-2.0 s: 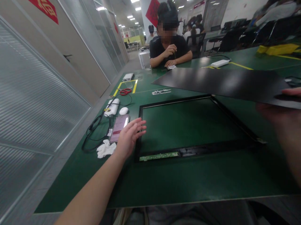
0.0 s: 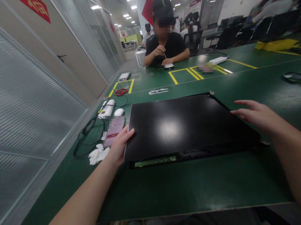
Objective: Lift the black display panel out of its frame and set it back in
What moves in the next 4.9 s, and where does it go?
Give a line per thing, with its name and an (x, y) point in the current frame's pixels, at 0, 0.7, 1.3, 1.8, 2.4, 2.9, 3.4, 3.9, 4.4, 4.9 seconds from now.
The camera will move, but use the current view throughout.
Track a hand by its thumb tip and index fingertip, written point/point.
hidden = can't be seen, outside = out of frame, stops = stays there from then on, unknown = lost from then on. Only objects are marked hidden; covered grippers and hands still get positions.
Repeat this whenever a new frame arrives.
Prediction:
left hand: (136, 131)/(137, 122) (135, 127)/(134, 127) (132, 124)/(134, 120) (133, 124)/(136, 121) (137, 127)/(138, 120) (138, 132)/(140, 121) (143, 134)/(141, 122) stops
right hand: (234, 113)/(233, 103) (232, 113)/(233, 103) (232, 113)/(234, 103) (235, 113)/(236, 103) (233, 114)/(233, 104) (233, 114)/(232, 107) (233, 113)/(231, 111) (239, 111)/(235, 108) (235, 118)/(231, 116) (237, 120)/(230, 116)

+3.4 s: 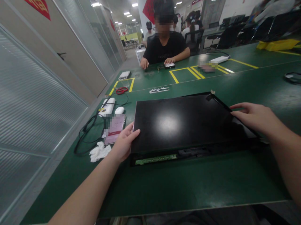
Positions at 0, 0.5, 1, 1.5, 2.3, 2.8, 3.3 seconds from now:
left hand: (144, 132)/(142, 120) (144, 132)/(139, 121) (143, 133)/(139, 121) (144, 133)/(141, 121) (142, 130)/(140, 120) (142, 135)/(140, 127) (141, 135)/(141, 129)
right hand: (234, 113)/(232, 110) (240, 110)/(236, 108) (236, 118)/(232, 115) (238, 120)/(231, 116) stops

